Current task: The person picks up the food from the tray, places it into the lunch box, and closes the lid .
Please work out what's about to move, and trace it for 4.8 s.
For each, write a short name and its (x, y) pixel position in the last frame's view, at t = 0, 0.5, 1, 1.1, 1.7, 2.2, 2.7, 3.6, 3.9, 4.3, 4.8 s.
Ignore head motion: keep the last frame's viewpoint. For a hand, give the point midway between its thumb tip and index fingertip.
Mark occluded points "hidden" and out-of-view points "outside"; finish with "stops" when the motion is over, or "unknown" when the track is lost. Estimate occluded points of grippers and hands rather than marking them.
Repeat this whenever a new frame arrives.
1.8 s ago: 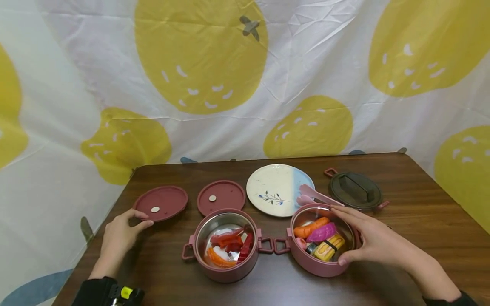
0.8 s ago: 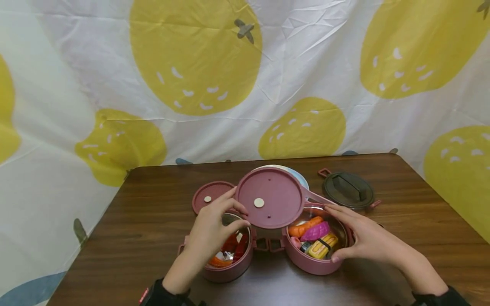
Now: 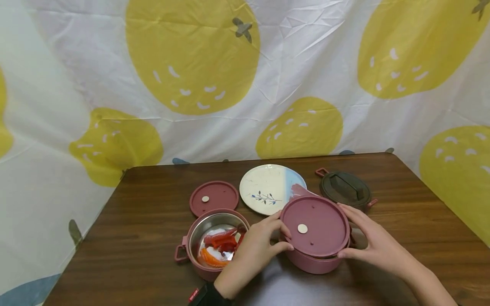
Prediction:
maroon inner lid: (214, 198) (214, 198) (214, 198) (214, 198) (214, 198) (214, 198) (214, 198) (214, 198) (214, 198) (211, 199) (195, 201)
left hand: (284, 235) (287, 238) (297, 216) (297, 215) (297, 215) (298, 216) (286, 203) (184, 202) (188, 207) (191, 216) (177, 210)
right hand: (325, 223) (326, 225) (304, 205) (303, 208) (299, 211) stops

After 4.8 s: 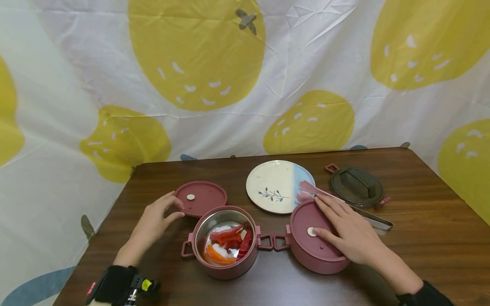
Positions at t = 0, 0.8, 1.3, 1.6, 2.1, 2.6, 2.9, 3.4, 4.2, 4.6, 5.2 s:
maroon inner lid: (201, 198) (218, 221) (224, 233) (224, 234) (225, 235) (226, 235) (226, 235) (224, 235) (225, 235) (225, 234) (219, 232)
left hand: (184, 207) (194, 236) (203, 251) (203, 250) (214, 214) (217, 213) stops

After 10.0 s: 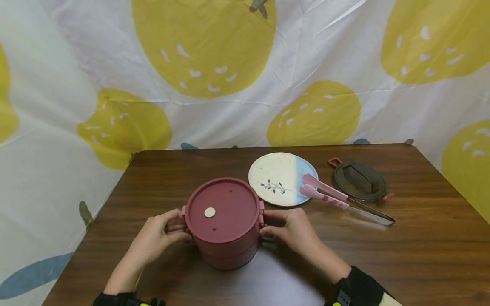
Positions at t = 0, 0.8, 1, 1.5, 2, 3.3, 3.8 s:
dark translucent lid with handle: (360, 181) (360, 181) (360, 181) (360, 181) (360, 181) (313, 161) hidden
left hand: (192, 223) (188, 207) (187, 195) (194, 195) unknown
right hand: (255, 217) (256, 208) (255, 197) (248, 196) (301, 164) (318, 155) unknown

